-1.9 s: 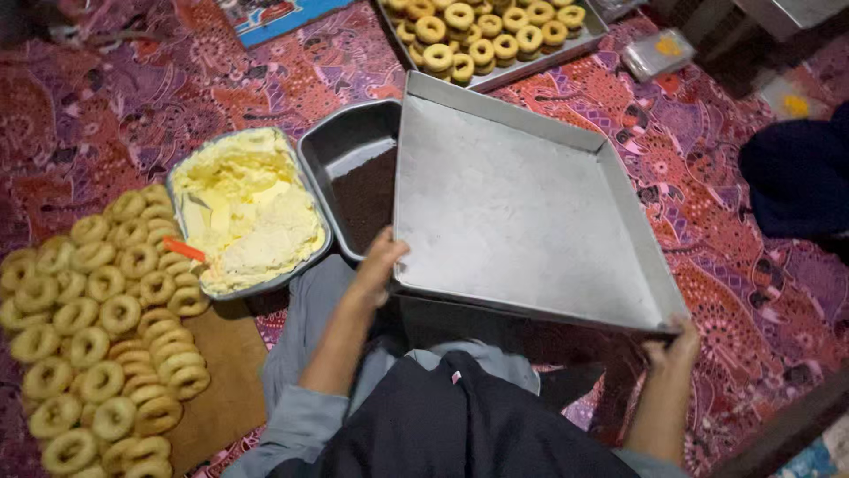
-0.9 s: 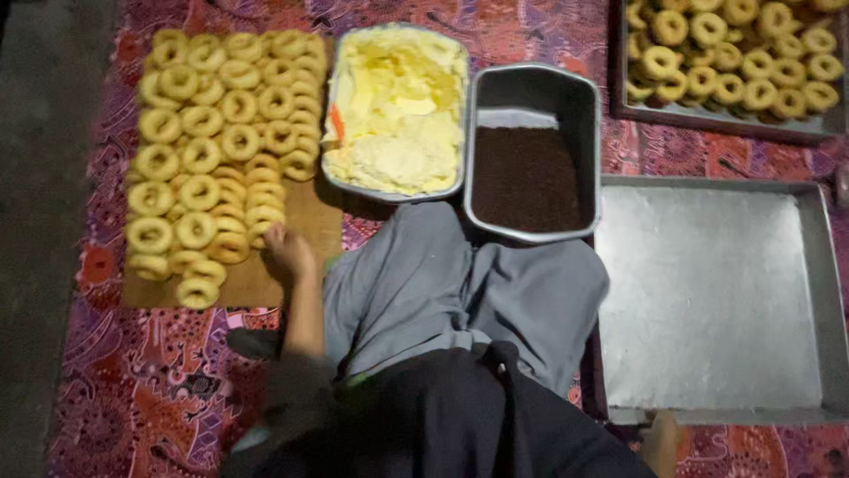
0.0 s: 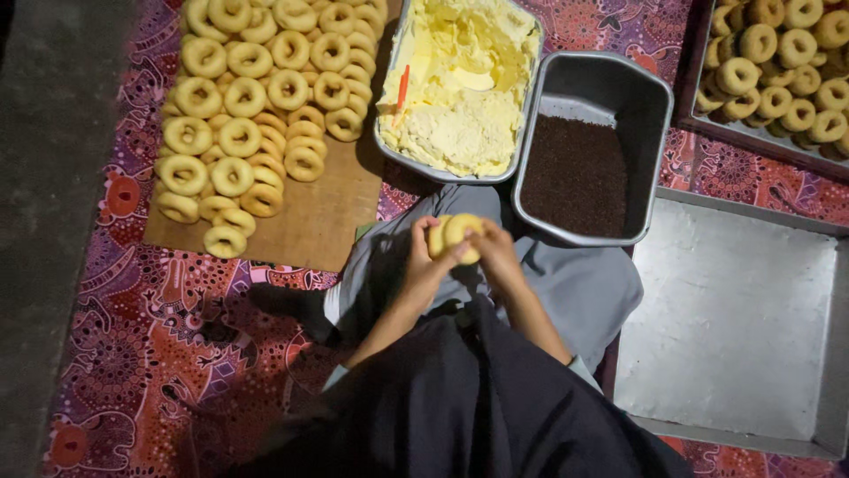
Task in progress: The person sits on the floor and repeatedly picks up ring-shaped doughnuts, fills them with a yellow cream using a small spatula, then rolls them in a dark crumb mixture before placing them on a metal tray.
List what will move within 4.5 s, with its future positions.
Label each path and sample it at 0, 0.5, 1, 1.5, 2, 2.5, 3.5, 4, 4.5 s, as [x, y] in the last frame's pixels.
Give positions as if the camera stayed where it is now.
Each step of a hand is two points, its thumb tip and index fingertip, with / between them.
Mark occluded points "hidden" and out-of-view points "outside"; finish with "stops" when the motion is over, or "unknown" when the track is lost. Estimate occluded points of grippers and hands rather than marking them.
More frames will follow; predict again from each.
ring doughnut: [464, 235] [533, 212] [529, 218] [448, 181] [460, 128] [435, 147] [619, 199] [645, 178] [670, 207]
ring doughnut: [442, 239] [515, 283] [472, 257] [424, 215] [419, 189] [421, 190] [577, 177] [623, 182] hidden
left hand: [458, 248]/[437, 226] [516, 287]/[509, 269] [448, 240]/[454, 238] [401, 208]/[422, 199] [394, 188]/[414, 176] [396, 194]/[415, 180] [570, 179]/[563, 179] [597, 180]/[600, 182] [359, 201]/[355, 200]
right hand: [469, 230]/[464, 221] [538, 215]/[522, 202] [558, 211]/[534, 209] [450, 196]/[457, 177] [453, 162]/[446, 144] [441, 165]/[440, 151] [631, 199]/[631, 190] [649, 185]/[649, 176] [669, 206]/[665, 210]

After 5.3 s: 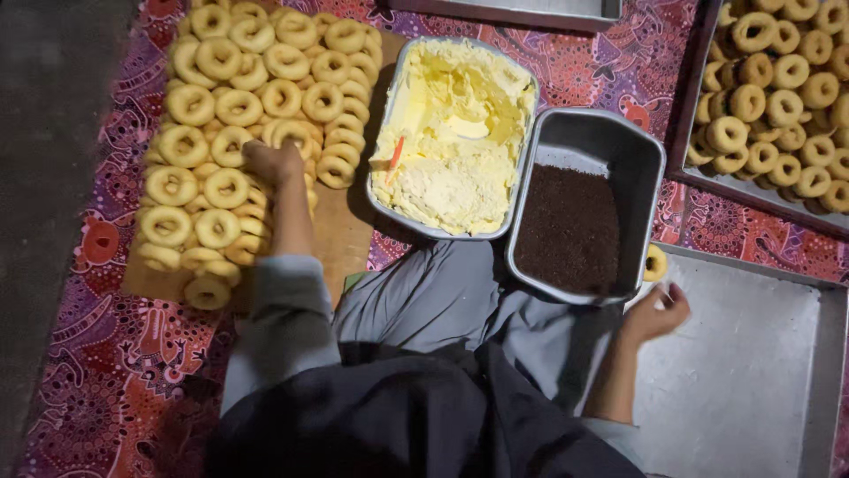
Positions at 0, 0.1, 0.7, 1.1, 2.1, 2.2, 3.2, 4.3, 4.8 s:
ring doughnut: [291, 138] [293, 157] [412, 255] [404, 232] [493, 233] [530, 234] [625, 261] [638, 295] [638, 295]
ring doughnut: hidden hidden [398, 263] [395, 244] [481, 242] [507, 246] [623, 260] hidden hidden
ring doughnut: hidden hidden hidden hidden hidden hidden hidden [390, 245] [417, 232]
left hand: [283, 137]/[248, 145] [289, 158]/[262, 159] [383, 250]/[396, 247] [378, 230]/[398, 220] [469, 242]/[483, 235] [489, 242]/[501, 239] [588, 245]/[590, 242] [378, 253]/[371, 240] [379, 246]/[398, 238]
right hand: [665, 279]/[677, 281] [617, 265]/[623, 258] [416, 271]/[417, 248] [416, 246]/[412, 230] [515, 254]/[516, 239] [541, 251]/[545, 238] [655, 273]/[647, 267] [472, 279]/[482, 254] [419, 251]/[420, 228]

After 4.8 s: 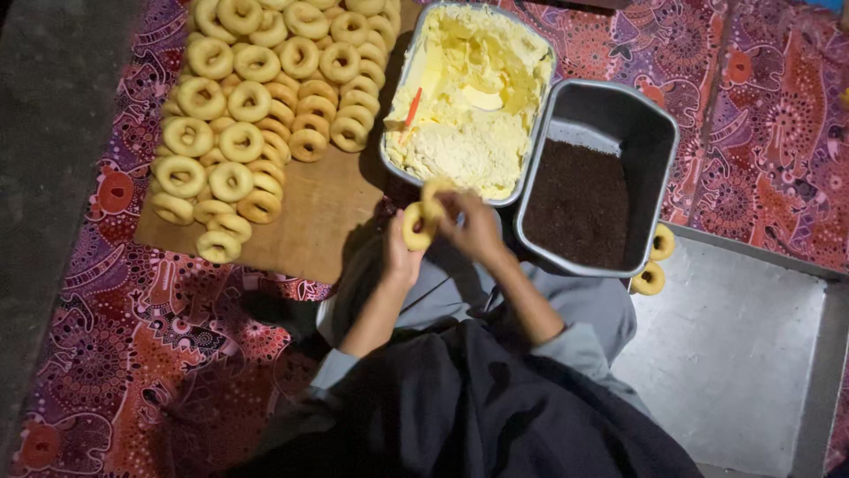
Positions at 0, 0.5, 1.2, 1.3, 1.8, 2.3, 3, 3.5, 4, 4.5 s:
ring doughnut: [439, 199] [466, 154] [444, 204] [464, 196] [597, 221] [626, 218] [702, 313] [650, 311] [647, 300] [647, 300]
ring doughnut: [418, 226] [416, 211] [419, 207] [433, 215] [544, 227] [577, 211] [688, 317] hidden hidden hidden
ring doughnut: hidden hidden hidden hidden hidden hidden hidden [367, 124] [395, 216] [437, 200]
ring doughnut: hidden hidden hidden hidden hidden hidden hidden hidden [383, 222] [415, 221]
left hand: [398, 213]/[417, 207] [392, 202]/[414, 195] [403, 213]/[414, 200] [415, 215]/[427, 201] [534, 223]/[538, 221] [567, 205]/[575, 212] [539, 228]/[546, 215] [376, 132]/[354, 110] [383, 222]/[376, 206] [399, 206]/[415, 201]
right hand: [440, 218]/[442, 196] [455, 176]/[452, 163] [451, 231]/[443, 211] [462, 218]/[462, 199] [586, 230]/[594, 221] [634, 231]/[638, 221] [706, 313]/[705, 311] [661, 304]/[694, 321] [505, 236]/[511, 218] [435, 213]/[442, 200]

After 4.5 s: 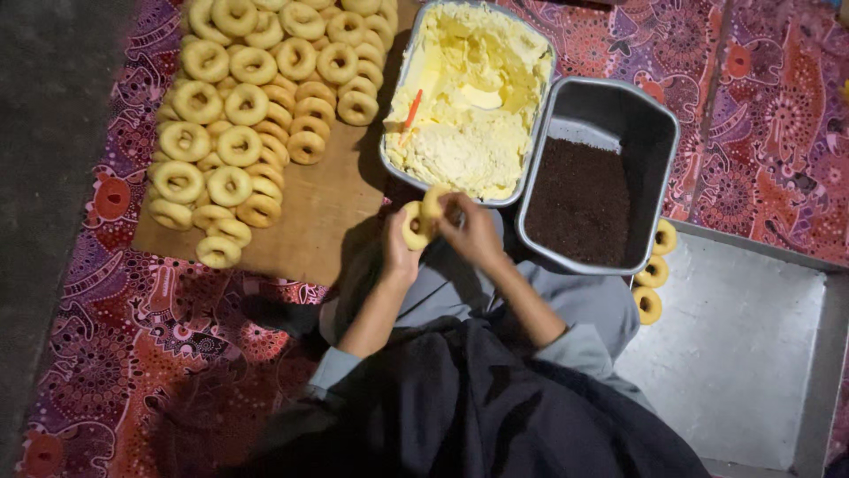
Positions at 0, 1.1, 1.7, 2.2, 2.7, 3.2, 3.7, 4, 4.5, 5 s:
ring doughnut: [439, 204] [435, 184] [597, 233] [615, 212] [666, 263] [653, 334] [645, 333] stops
ring doughnut: [417, 226] [419, 202] [558, 223] [575, 215] [659, 262] hidden hidden hidden hidden hidden
ring doughnut: hidden hidden hidden hidden hidden [238, 243] [206, 237] [359, 228] [464, 247] [455, 161]
ring doughnut: hidden hidden hidden hidden hidden [249, 224] [203, 254] [350, 234] [446, 250] [408, 223]
left hand: [400, 210]/[416, 204] [402, 204]/[420, 190] [557, 226]/[549, 222] [562, 209]/[576, 206] [590, 223]/[589, 206] [304, 240]/[288, 235] [231, 214]/[195, 229] [360, 229]/[334, 222] [426, 234]/[442, 218] [379, 205]/[399, 203]
right hand: [437, 218]/[444, 205] [449, 208]/[446, 190] [599, 237]/[606, 229] [619, 239]/[628, 224] [679, 273]/[677, 266] [649, 328]/[648, 330] [649, 282]/[670, 288] [483, 255]/[481, 236] [470, 267]/[476, 245] [445, 178]/[440, 162]

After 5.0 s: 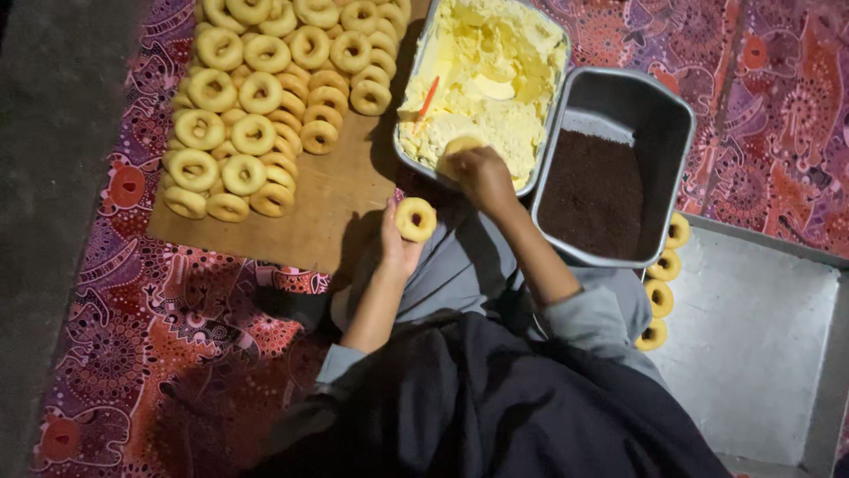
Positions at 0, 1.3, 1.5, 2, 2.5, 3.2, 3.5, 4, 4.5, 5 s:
ring doughnut: [463, 155] [453, 188] [483, 193] [614, 225] [628, 208] [693, 372] [642, 367] stops
ring doughnut: [415, 219] [436, 202] [450, 210] [590, 205] [583, 213] [688, 377] hidden hidden hidden hidden
ring doughnut: hidden hidden hidden hidden hidden hidden hidden [237, 177] [212, 153] [414, 201]
ring doughnut: hidden hidden hidden hidden hidden hidden hidden [187, 173] [174, 156] [398, 212]
left hand: [387, 200]/[407, 199] [419, 205]/[428, 185] [430, 207]/[443, 191] [577, 210]/[571, 204] [566, 209]/[576, 206] [536, 206]/[536, 190] [404, 212]/[394, 203] [301, 182]/[264, 175] [207, 151]/[167, 155] [390, 210]/[381, 189]
right hand: [453, 173]/[448, 157] [458, 212]/[459, 188] [476, 216]/[481, 195] [626, 226]/[622, 221] [615, 234]/[621, 215] [699, 373]/[700, 372] [642, 358]/[637, 363] [640, 273]/[685, 262] [571, 243]/[593, 227] [469, 240]/[478, 207]

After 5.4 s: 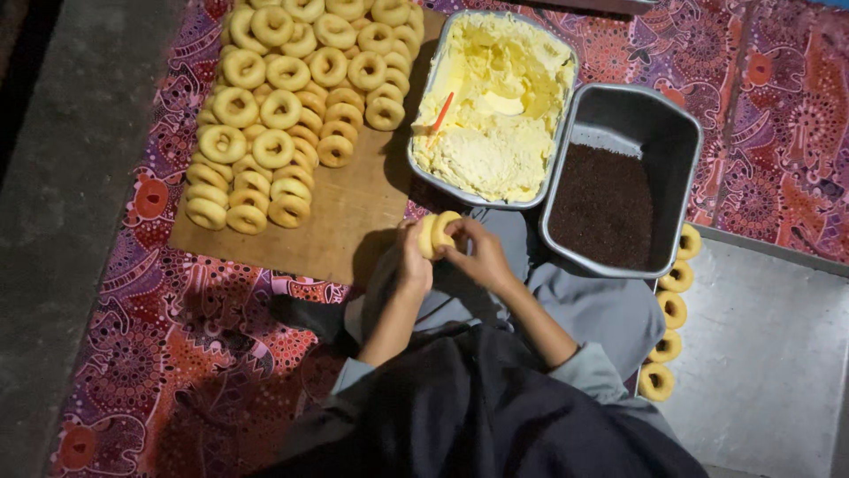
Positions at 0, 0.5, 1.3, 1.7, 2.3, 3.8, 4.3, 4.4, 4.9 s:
ring doughnut: [447, 232] [431, 203] [437, 209] [477, 224] [615, 240] [680, 441] [660, 433] [652, 425] [652, 425]
ring doughnut: [428, 236] [420, 214] [424, 219] [439, 218] [576, 237] hidden hidden hidden hidden
left hand: [415, 223]/[420, 218] [399, 199]/[427, 192] [409, 204]/[434, 197] [413, 210]/[439, 203] [575, 233]/[571, 228] [531, 285]/[526, 242] [525, 317]/[529, 306] [469, 265]/[465, 251] [303, 188]/[277, 201]
right hand: [451, 248]/[457, 231] [445, 220]/[439, 205] [449, 226]/[444, 210] [479, 253]/[472, 234] [620, 239]/[624, 232] [689, 441]/[682, 430] [668, 427]/[681, 416] [684, 408]/[715, 406] [621, 253]/[632, 242]

